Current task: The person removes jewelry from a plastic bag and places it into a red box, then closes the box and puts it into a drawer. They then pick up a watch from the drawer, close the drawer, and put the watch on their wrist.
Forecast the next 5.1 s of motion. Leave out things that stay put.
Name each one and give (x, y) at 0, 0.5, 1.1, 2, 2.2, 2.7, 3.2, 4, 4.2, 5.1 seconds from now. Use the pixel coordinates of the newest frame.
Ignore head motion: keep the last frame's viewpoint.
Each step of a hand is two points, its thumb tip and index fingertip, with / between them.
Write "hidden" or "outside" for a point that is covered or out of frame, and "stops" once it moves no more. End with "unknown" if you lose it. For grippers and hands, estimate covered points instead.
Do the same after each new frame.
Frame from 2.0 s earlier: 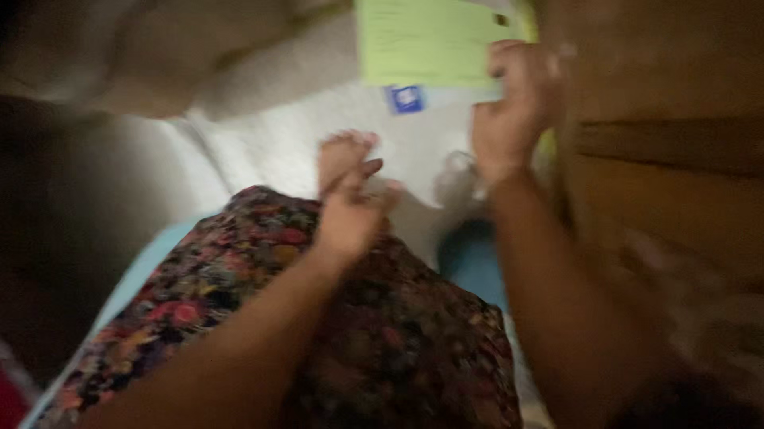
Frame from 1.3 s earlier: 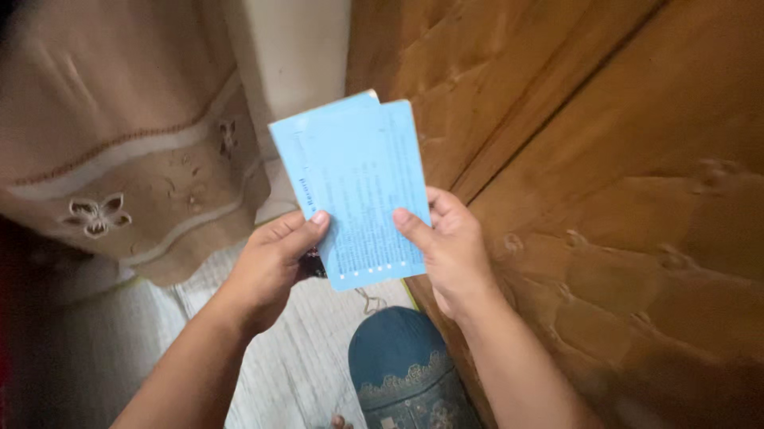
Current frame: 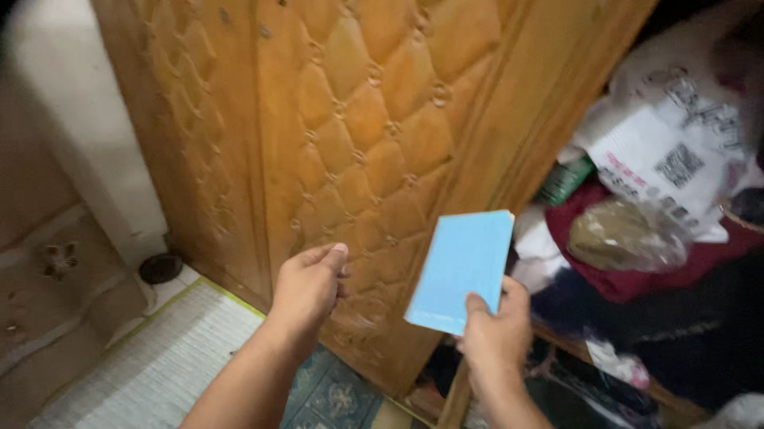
blue and green paper booklets: (462, 269) (486, 270) (479, 259) hidden hidden hidden hidden hidden hidden hidden
gold bangle: (740, 214) (740, 214) (740, 214) (740, 214) (741, 206) (743, 189) (726, 193) (493, 327) (501, 357) (490, 332)
black wristwatch: (750, 205) (750, 205) (750, 205) (750, 205) (750, 205) outside outside (490, 325) (456, 335) (450, 329)
dark bracelet with gold details: hidden hidden hidden hidden hidden (591, 265) (524, 301) (447, 342) (428, 357) (430, 351)
left hand: (342, 247)/(350, 250) (426, 263)/(426, 264) (418, 257)/(414, 258) (494, 291)/(497, 290) (537, 281)/(541, 277) (620, 274)/(625, 253) (606, 230)/(606, 231) (457, 303)/(455, 306) (437, 317)/(433, 318) (434, 319)/(434, 318)
right hand: (471, 292)/(489, 277) (491, 267)/(498, 253) (473, 264)/(471, 261) (609, 215)/(609, 204) (712, 190)/(755, 158) (704, 211)/(735, 220) (742, 186)/(716, 186) (503, 332)/(488, 328) (502, 366)/(499, 366) (491, 339)/(490, 339)

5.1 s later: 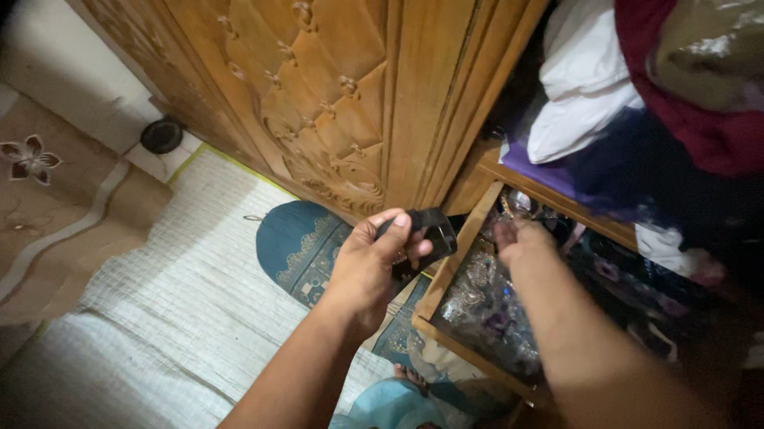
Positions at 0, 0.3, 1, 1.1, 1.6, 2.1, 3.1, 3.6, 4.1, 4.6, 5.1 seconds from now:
black wristwatch: (427, 232) (454, 233) (707, 325) (752, 329) (758, 312) (659, 276) (322, 226) hidden hidden hidden hidden
dark bracelet with gold details: (400, 262) (421, 260) (512, 286) (518, 283) (509, 236) (525, 233) hidden hidden hidden hidden hidden
left hand: (406, 215)/(410, 211) (425, 217)/(433, 213) (530, 318)/(529, 273) (528, 307)/(536, 281) (523, 261)/(529, 257) (547, 249)/(542, 241) (301, 151)/(390, 145) unknown
right hand: (517, 215)/(515, 215) (518, 222)/(487, 233) (739, 306)/(705, 306) outside/(759, 311) outside/(757, 297) (668, 287)/(643, 256) (440, 92)/(409, 152) unknown

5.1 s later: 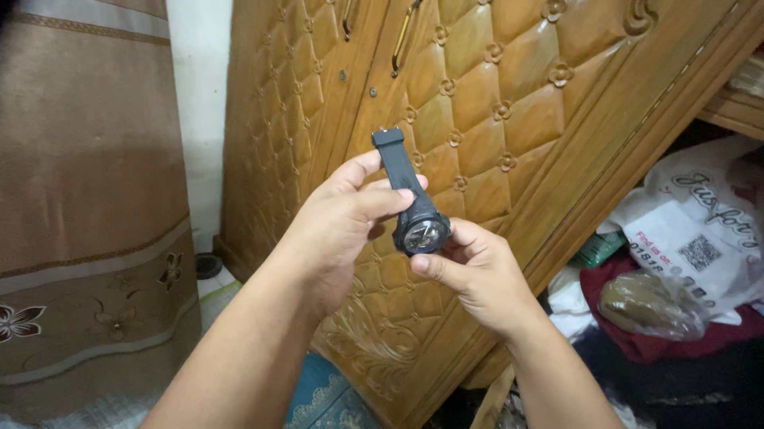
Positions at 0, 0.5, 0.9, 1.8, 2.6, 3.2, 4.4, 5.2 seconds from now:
black wristwatch: (421, 232) (505, 258) (498, 331) (512, 406) outside outside outside outside
left hand: (403, 191)/(406, 159) (487, 228)/(504, 234) (482, 311)/(503, 312) (498, 385)/(504, 381) (537, 416)/(546, 421) outside outside (585, 426)/outside
right hand: (416, 262)/(413, 235) (504, 257)/(480, 256) (548, 350)/(534, 350) outside outside outside outside outside

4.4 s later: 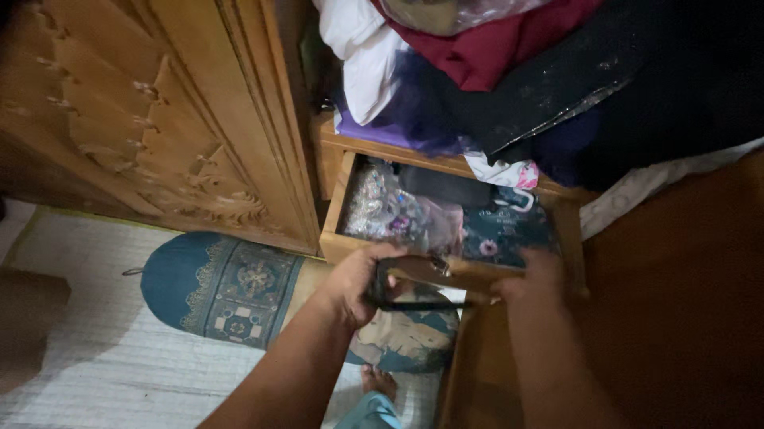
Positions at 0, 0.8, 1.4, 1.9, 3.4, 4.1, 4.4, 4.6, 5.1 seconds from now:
black wristwatch: (382, 284) (402, 247) (398, 250) (398, 250) (398, 199) (364, 204) (305, 203) (206, 186) hidden
wooden drawer: (451, 226) (453, 200) (446, 195) (445, 192) (436, 156) (353, 240) stops
white patterned cloth: (645, 185) (645, 182) (623, 210) (614, 209) (522, 214) (549, 214) (606, 210) stops
left hand: (399, 249)/(407, 254) (415, 212)/(414, 216) (412, 215)/(407, 220) (412, 213)/(405, 214) (421, 161)/(410, 167) (360, 172)/(374, 183) (304, 175)/(307, 160) (175, 194)/(195, 110) unknown
right hand: (523, 240)/(525, 231) (594, 195)/(601, 187) (591, 219)/(594, 213) (599, 231)/(600, 226) (548, 200)/(522, 189) (538, 210)/(533, 220) (440, 177)/(436, 173) (296, 152)/(311, 119) unknown

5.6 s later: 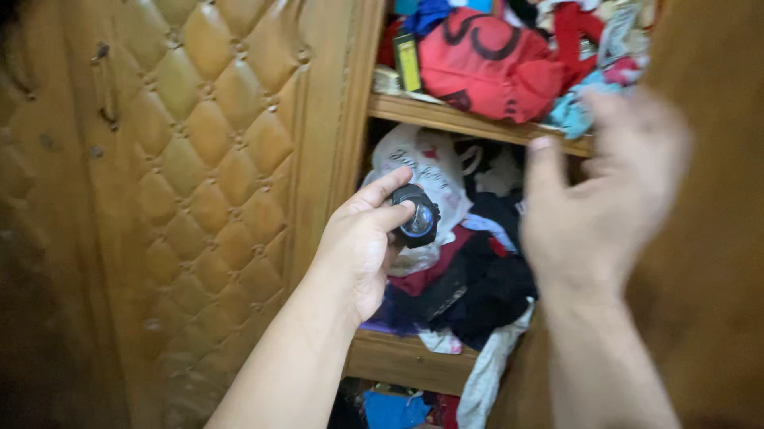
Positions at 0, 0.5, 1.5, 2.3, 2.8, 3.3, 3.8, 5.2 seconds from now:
black wristwatch: (413, 217) (462, 229) (218, 336) (236, 345) (288, 295) (322, 277) (326, 284) (201, 277)
carved wooden wardrobe door: (698, 262) (762, 260) (467, 380) (479, 305) (487, 259) (538, 244) (549, 257) (450, 221)
left hand: (411, 211)/(412, 175) (460, 223)/(459, 183) (214, 331)/(208, 294) (231, 338)/(228, 309) (282, 286)/(282, 257) (316, 266)/(316, 233) (319, 274)/(320, 240) (190, 266)/(188, 232)
right hand: (547, 138)/(585, 99) (737, 122)/outside (482, 198)/(495, 193) unknown

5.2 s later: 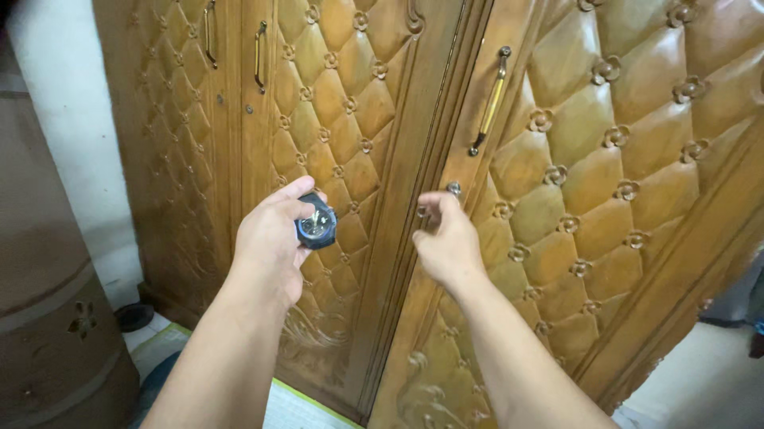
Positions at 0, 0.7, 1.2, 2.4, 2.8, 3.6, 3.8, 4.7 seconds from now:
black wristwatch: (314, 222) (346, 178) (397, 202) hidden (372, 211) (373, 214) (373, 215) hidden
carved wooden wardrobe door: (573, 214) (568, 198) (568, 198) (539, 209) (544, 205) (527, 197) stops
left hand: (306, 210)/(310, 182) (363, 140)/(367, 143) (409, 173)/(417, 176) (424, 200)/(383, 162) (424, 204)/(387, 167) (427, 207)/(389, 172) (426, 209)/(390, 173) (430, 209)/(401, 185)
right hand: (417, 234)/(423, 202) (442, 167)/(455, 175) (429, 179)/(428, 186) (431, 187)/(440, 184) (439, 176)/(443, 187) (439, 180)/(436, 193) (441, 179)/(437, 194) (441, 182)/(448, 190)

